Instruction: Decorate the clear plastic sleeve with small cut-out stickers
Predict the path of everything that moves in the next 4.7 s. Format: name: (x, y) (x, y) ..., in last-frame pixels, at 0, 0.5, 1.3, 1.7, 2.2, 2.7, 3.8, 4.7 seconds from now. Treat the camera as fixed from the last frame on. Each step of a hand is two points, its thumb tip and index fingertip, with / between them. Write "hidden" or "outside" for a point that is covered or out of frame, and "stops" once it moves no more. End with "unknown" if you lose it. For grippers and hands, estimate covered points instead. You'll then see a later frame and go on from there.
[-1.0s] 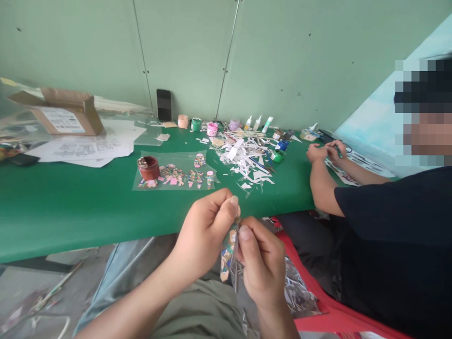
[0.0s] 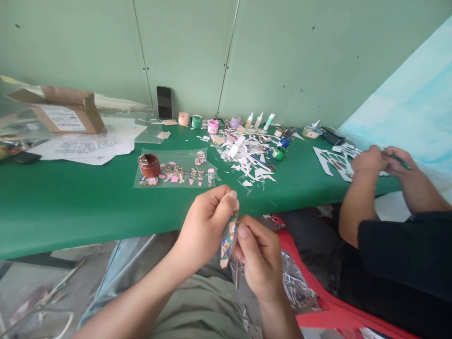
colourful cone-shaped sticker: (228, 237) (227, 228) (224, 219) (236, 208) (220, 196) (218, 194) (232, 215) (219, 226)
thin metal craft tool: (237, 264) (238, 265) (238, 267) (239, 265) (236, 267) (234, 272) (234, 267) (227, 274)
left hand: (235, 191)/(226, 215) (229, 187)/(223, 209) (219, 184)/(214, 205) (217, 187)/(219, 206) (226, 211)/(214, 237) (223, 213)/(213, 239) (234, 224)/(223, 251) (222, 206)/(211, 235)
right hand: (238, 226)/(241, 254) (234, 226)/(237, 253) (243, 206)/(239, 211) (237, 213)/(239, 232) (242, 217)/(225, 221) (226, 229)/(216, 228) (235, 217)/(231, 235) (231, 216)/(222, 239)

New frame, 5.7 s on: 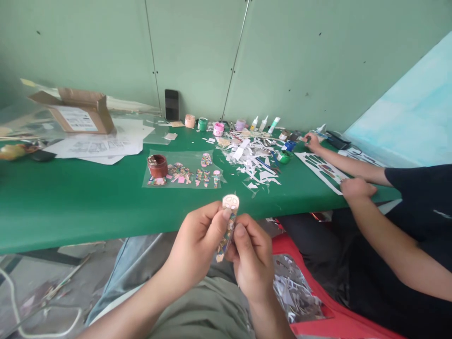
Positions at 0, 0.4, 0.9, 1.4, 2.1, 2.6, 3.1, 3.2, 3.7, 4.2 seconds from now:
colourful cone-shaped sticker: (227, 226) (226, 224) (224, 221) (223, 217) (215, 205) (242, 201) (239, 198) (235, 195) (245, 203) (244, 204)
left hand: (233, 207)/(225, 236) (229, 206)/(220, 234) (224, 205)/(217, 231) (221, 203)/(215, 226) (213, 195)/(209, 219) (241, 217)/(235, 237) (244, 216)/(234, 235) (241, 211)/(230, 232) (248, 221)/(236, 243) (246, 223)/(240, 246)
right hand: (236, 224)/(227, 246) (235, 225)/(228, 250) (232, 226)/(228, 251) (230, 223)/(226, 250) (229, 219)/(220, 231) (243, 219)/(246, 236) (251, 226)/(240, 235) (256, 226)/(238, 231) (239, 237)/(239, 233) (242, 238)/(243, 239)

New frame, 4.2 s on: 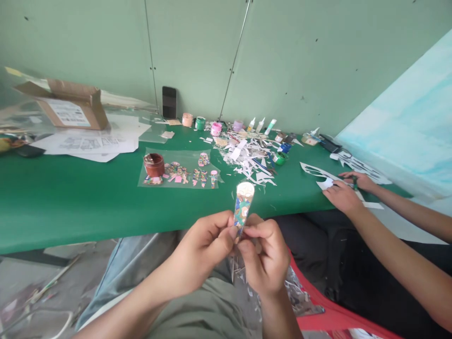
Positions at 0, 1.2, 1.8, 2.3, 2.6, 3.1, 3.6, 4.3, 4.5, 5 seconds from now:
colourful cone-shaped sticker: (243, 205) (232, 200) (231, 201) (241, 209) (240, 211) (231, 224) (226, 216) (228, 220) stops
left hand: (246, 224)/(238, 247) (241, 212)/(231, 234) (235, 212)/(224, 237) (244, 222)/(229, 248) (249, 229)/(231, 252) (236, 212)/(224, 239) (233, 203)/(221, 230) (232, 208)/(226, 233) stops
right hand: (240, 239)/(241, 239) (232, 231)/(233, 235) (232, 232)/(232, 231) (251, 217)/(250, 220) (244, 221)/(238, 233) (237, 224)/(232, 239) (246, 213)/(249, 215) (238, 226)/(234, 226) (240, 229)/(234, 231) (240, 230)/(234, 233)

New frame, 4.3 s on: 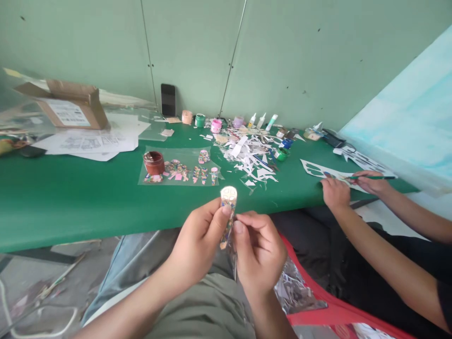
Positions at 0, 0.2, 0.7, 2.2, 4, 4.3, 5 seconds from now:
colourful cone-shaped sticker: (227, 217) (228, 218) (229, 218) (214, 205) (261, 199) (254, 202) (235, 210)
left hand: (231, 204)/(225, 229) (232, 206)/(226, 233) (233, 206)/(227, 232) (218, 195)/(213, 217) (241, 257)/(244, 261) (254, 261)/(258, 264) (238, 202)/(229, 212)
right hand: (238, 222)/(234, 222) (239, 225)/(233, 227) (239, 227)/(234, 230) (234, 218)/(224, 220) (260, 208)/(256, 222) unknown

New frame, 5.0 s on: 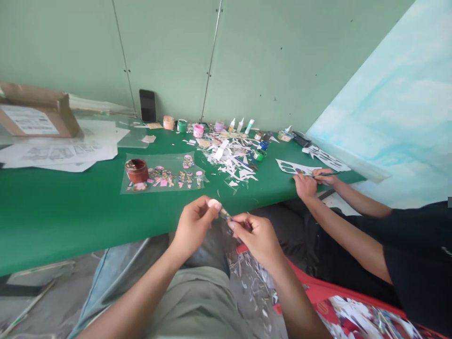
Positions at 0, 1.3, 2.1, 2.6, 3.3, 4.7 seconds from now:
colourful cone-shaped sticker: (221, 211) (219, 199) hidden hidden hidden hidden
clear plastic sleeve with stickers: (163, 174) (163, 174) (155, 167) (162, 173) stops
left hand: (222, 202)/(215, 213) (204, 191)/(197, 173) (171, 137)/(173, 148) (185, 182)/(184, 173) (186, 183)/(190, 182) (192, 166)/(194, 169)
right hand: (232, 221)/(231, 230) (230, 194)/(236, 209) (187, 167)/(188, 172) (201, 164)/(205, 162) (256, 134)/(253, 130) (197, 171)/(199, 174)

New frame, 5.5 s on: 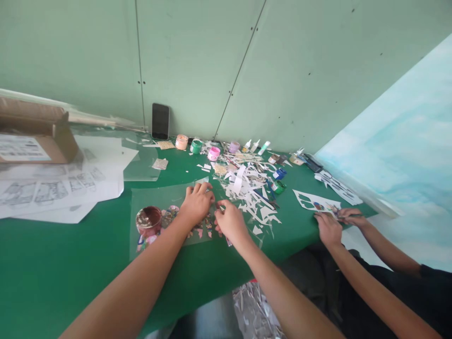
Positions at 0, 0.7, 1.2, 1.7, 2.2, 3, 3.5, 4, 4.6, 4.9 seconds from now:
thin metal craft tool: (226, 231) (221, 234) (236, 226) hidden hidden (243, 239) (246, 240) (226, 225) (229, 241) (250, 210)
left hand: (212, 199)/(212, 201) (212, 200)/(212, 202) (211, 198)/(212, 199) (213, 198)/(213, 200) (214, 198)/(214, 199) (219, 203)/(217, 205) (220, 204)/(219, 208) (220, 202)/(220, 205) (217, 194)/(218, 198) (212, 186)/(212, 189)
right hand: (218, 210)/(214, 204) (217, 211)/(215, 206) (216, 211)/(212, 208) (218, 214)/(214, 213) (219, 218)/(214, 216) (222, 220)/(217, 217) (222, 223)/(217, 220) (223, 230)/(218, 229) (232, 246)/(225, 244) (237, 209)/(236, 211)

